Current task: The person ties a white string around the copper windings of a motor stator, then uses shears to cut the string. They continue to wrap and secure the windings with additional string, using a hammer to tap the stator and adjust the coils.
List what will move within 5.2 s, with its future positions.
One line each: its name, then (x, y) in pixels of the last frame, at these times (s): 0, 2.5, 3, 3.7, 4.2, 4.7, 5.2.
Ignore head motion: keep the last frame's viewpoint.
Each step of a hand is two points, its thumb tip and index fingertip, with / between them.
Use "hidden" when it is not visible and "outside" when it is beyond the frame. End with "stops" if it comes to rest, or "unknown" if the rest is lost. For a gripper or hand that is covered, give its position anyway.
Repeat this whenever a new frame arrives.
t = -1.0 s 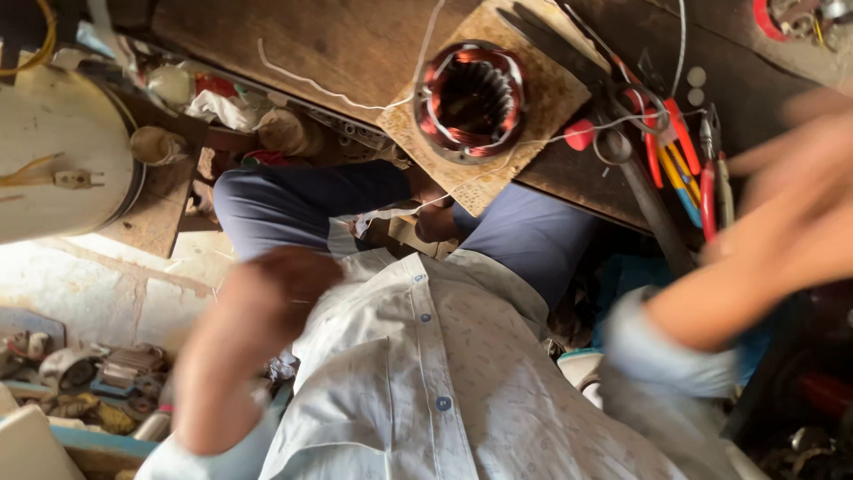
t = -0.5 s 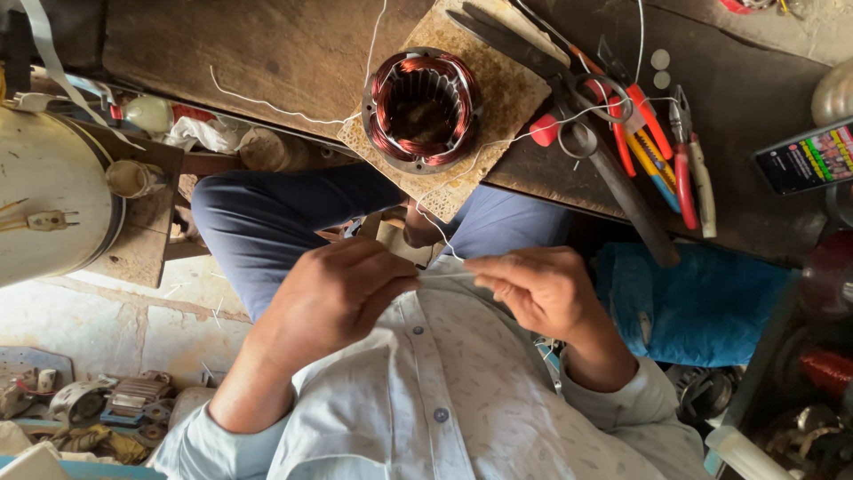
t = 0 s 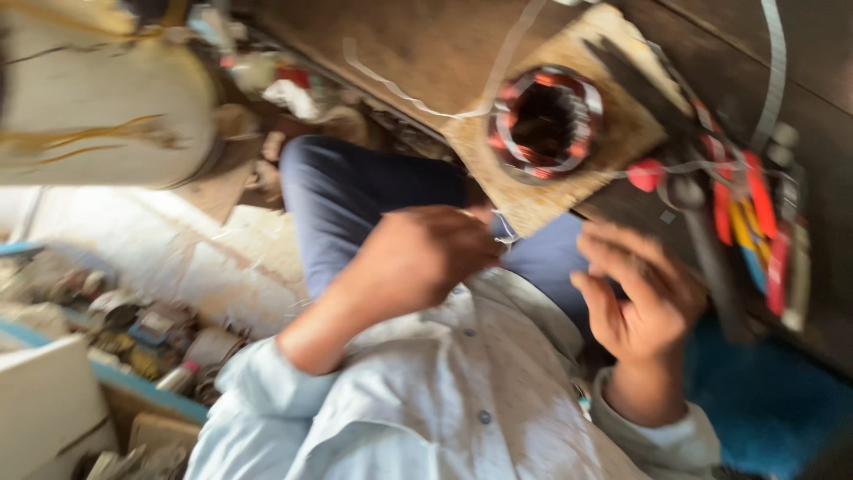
length of white string: (504, 229) (502, 219) (585, 214) (594, 212) (559, 205) (535, 207) (522, 213)
thin copper wire needle: hidden hidden hidden (575, 227) (559, 230) (550, 220) (541, 211)
left hand: (488, 269)/(494, 257) (500, 267)/(505, 255) (544, 261)/(552, 249) (549, 243)/(550, 229) (545, 243)/(549, 219) (530, 241)/(533, 224) (526, 244)/(525, 227)

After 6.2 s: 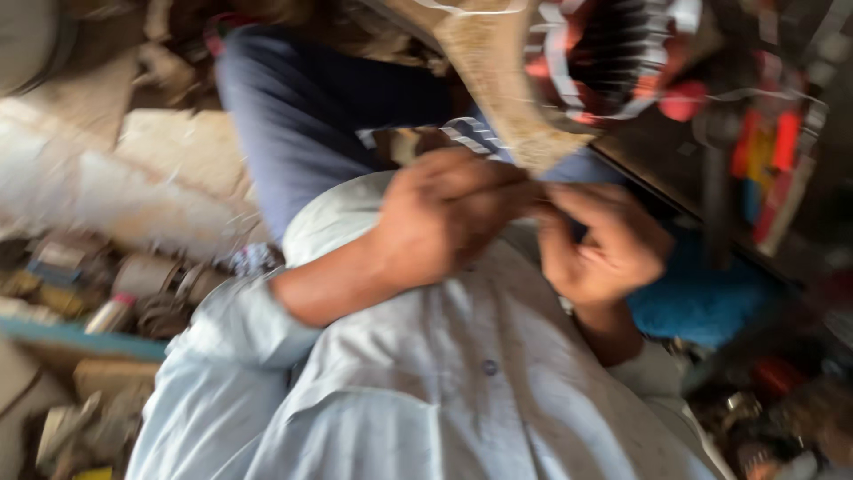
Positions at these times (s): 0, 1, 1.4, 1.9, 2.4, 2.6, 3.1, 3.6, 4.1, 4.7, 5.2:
length of white string: (473, 137) (537, 179) (545, 179) (557, 182) (557, 189) (558, 189) (554, 179) (574, 172) (549, 229) (503, 146) (548, 206)
thin copper wire needle: hidden (569, 199) (561, 194) (566, 190) (556, 190) (556, 190) (554, 185) (551, 198) (553, 212) (569, 259) (548, 211)
left hand: (512, 212)/(544, 187) (528, 213)/(530, 185) (515, 170)/(509, 159) (537, 239)/(529, 179) (549, 202)/(551, 188) (550, 201)/(552, 185) (544, 193)/(549, 178) (532, 203)/(535, 209) (547, 235)/(551, 232) (549, 251)/(552, 241) (538, 220)/(539, 212)
right hand: (554, 198)/(573, 183) (580, 191)/(596, 181) (580, 185)/(602, 180) (581, 181)/(596, 173) (565, 189)/(576, 179) (568, 188)/(573, 182) (565, 185)/(569, 178) (575, 196)/(584, 189) (557, 234)/(566, 213) (582, 219)/(588, 208) (557, 202)/(565, 199)

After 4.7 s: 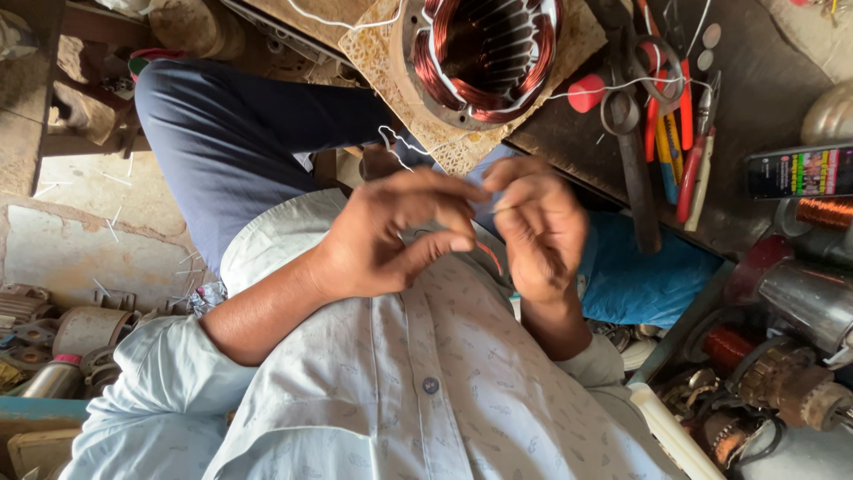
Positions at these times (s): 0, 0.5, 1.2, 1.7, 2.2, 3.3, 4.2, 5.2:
length of white string: (407, 149) (462, 204) (459, 201) (455, 198) (430, 163) (390, 153) (403, 232) (409, 257)
thin copper wire needle: (489, 255) (466, 209) (461, 204) (463, 193) (449, 200) (390, 111) (354, 154) (368, 134)
left hand: (463, 248)/(466, 237) (452, 219)/(454, 211) (448, 209)/(449, 203) (447, 205)/(444, 198) (444, 194)/(434, 193) (378, 193)/(398, 167) (299, 141)/(322, 131) (352, 194)/(335, 174)
right hand: (496, 213)/(500, 202) (472, 200)/(480, 196) (464, 198)/(474, 195) (465, 203)/(494, 185) (459, 204)/(497, 183) (458, 223)/(465, 201) (473, 231)/(510, 190) (394, 278)/(426, 186)

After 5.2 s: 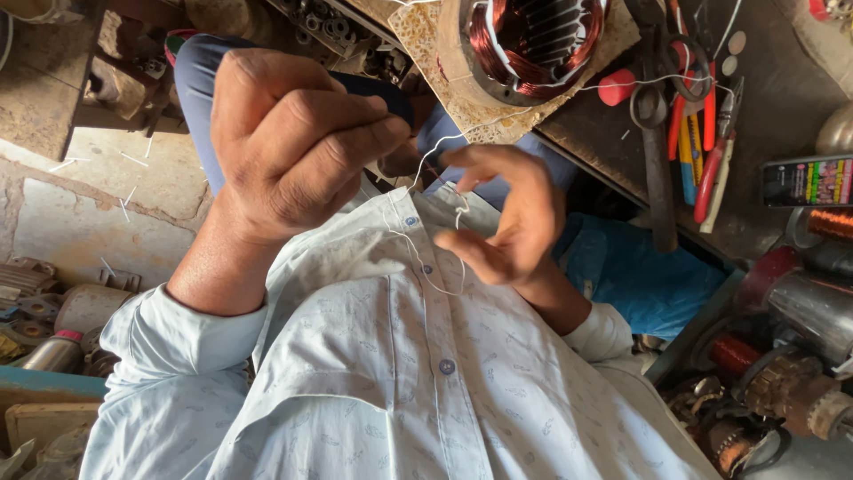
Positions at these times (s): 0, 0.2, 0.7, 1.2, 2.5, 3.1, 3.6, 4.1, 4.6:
motor stator with copper windings: (525, 43) (525, 43) (525, 43) (525, 43) (525, 43) (538, 16) (543, 28) (549, 34) (559, 68)
length of white string: (460, 211) (447, 198) (454, 227) (434, 181) (457, 210) (534, 161) (567, 174) (539, 181) (536, 221)
thin copper wire needle: (433, 87) (436, 88) (440, 82) (414, 82) (493, 169) hidden hidden (623, 130) (557, 159)
left hand: (409, 147)/(400, 121) (408, 146)/(399, 120) (415, 121)/(416, 115) (349, 114)/(366, 78) (455, 187)/(462, 172) (476, 120)/outside (508, 148)/outside (538, 83)/outside (539, 175)/(578, 146)
right hand: (437, 237)/(473, 151) (436, 200)/(466, 166) (464, 270)/(445, 276) (418, 208)/(463, 164) (515, 166)/(522, 164) (690, 151)/(719, 144) (699, 151)/(717, 139) (659, 160)/(688, 145) (590, 173)/(598, 159)

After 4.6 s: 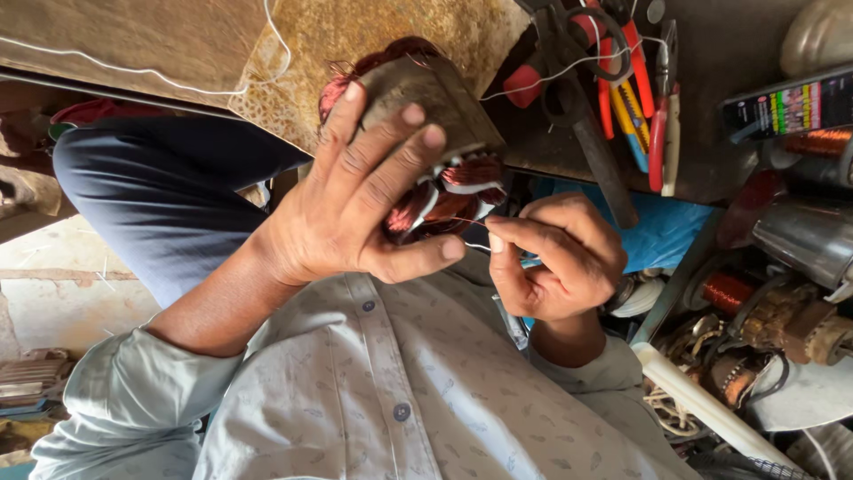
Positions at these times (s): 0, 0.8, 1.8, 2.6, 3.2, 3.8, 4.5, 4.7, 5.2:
motor stator with copper windings: (416, 140) (404, 117) (389, 76) (380, 92) (369, 87) stops
length of white string: (476, 245) (582, 64) (386, 196) (397, 197) (358, 207) (358, 207) (424, 143) (382, 195) (407, 188)
thin copper wire needle: (456, 220) hidden (386, 152) hidden hidden hidden hidden hidden hidden
left hand: (442, 240)/(457, 234) (418, 189)/(371, 77) (365, 177)/(365, 139) (365, 197)/(305, 81) (234, 235)/(106, 17) (403, 186)/(415, 132) (330, 206)/(290, 149) (313, 201)/(275, 153) (362, 261)/(360, 218)
right hand: (497, 224)/(498, 215) (441, 170)/(423, 151) (385, 174)/(392, 137) (387, 177)/(400, 129) (88, 253)/outside (475, 138)/(489, 113) (400, 185)/(422, 176) (380, 183)/(392, 173) (505, 243)/(494, 224)

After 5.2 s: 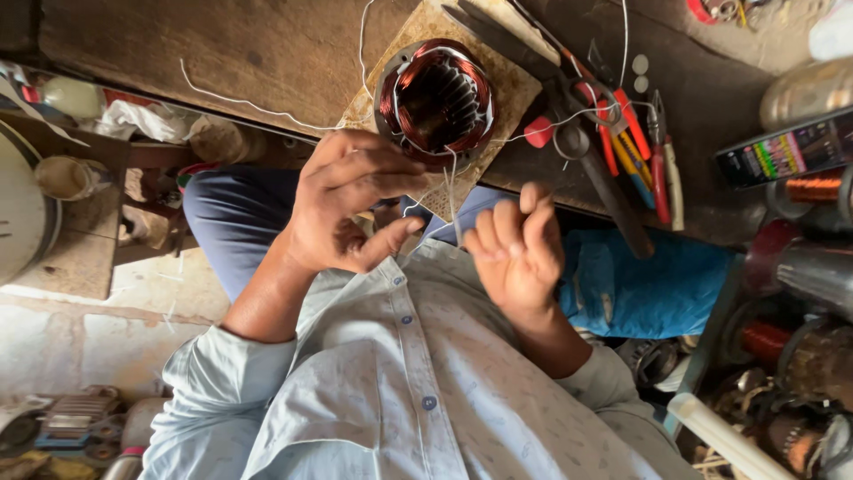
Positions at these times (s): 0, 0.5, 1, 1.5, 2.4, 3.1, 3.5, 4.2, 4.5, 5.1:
motor stator with copper windings: (435, 103) (441, 82) (480, 119) (453, 116) (436, 102) stops
length of white string: (450, 200) (447, 232) (581, 304) (545, 260) (446, 180) (504, 209) (552, 195) (473, 191) (501, 212) (501, 235)
thin copper wire needle: hidden hidden hidden hidden (422, 129) (418, 77) (432, 96) hidden hidden hidden
left hand: (420, 221)/(424, 182) (450, 180)/(475, 160) (511, 144)/(521, 106) (455, 118)/(465, 73) (434, 139)/(424, 119) (421, 93)/(409, 84) (433, 112)/(431, 97) (414, 148)/(405, 125) (412, 230)/(402, 200) (429, 242)/(425, 234)
right hand: (527, 220)/(518, 206) (466, 269)/(448, 260) outside outside (449, 189)/(473, 129) (587, 108)/(607, 100) (440, 188)/(462, 179) (512, 187)/(516, 180) (524, 217)/(528, 208) (544, 233)/(552, 220)

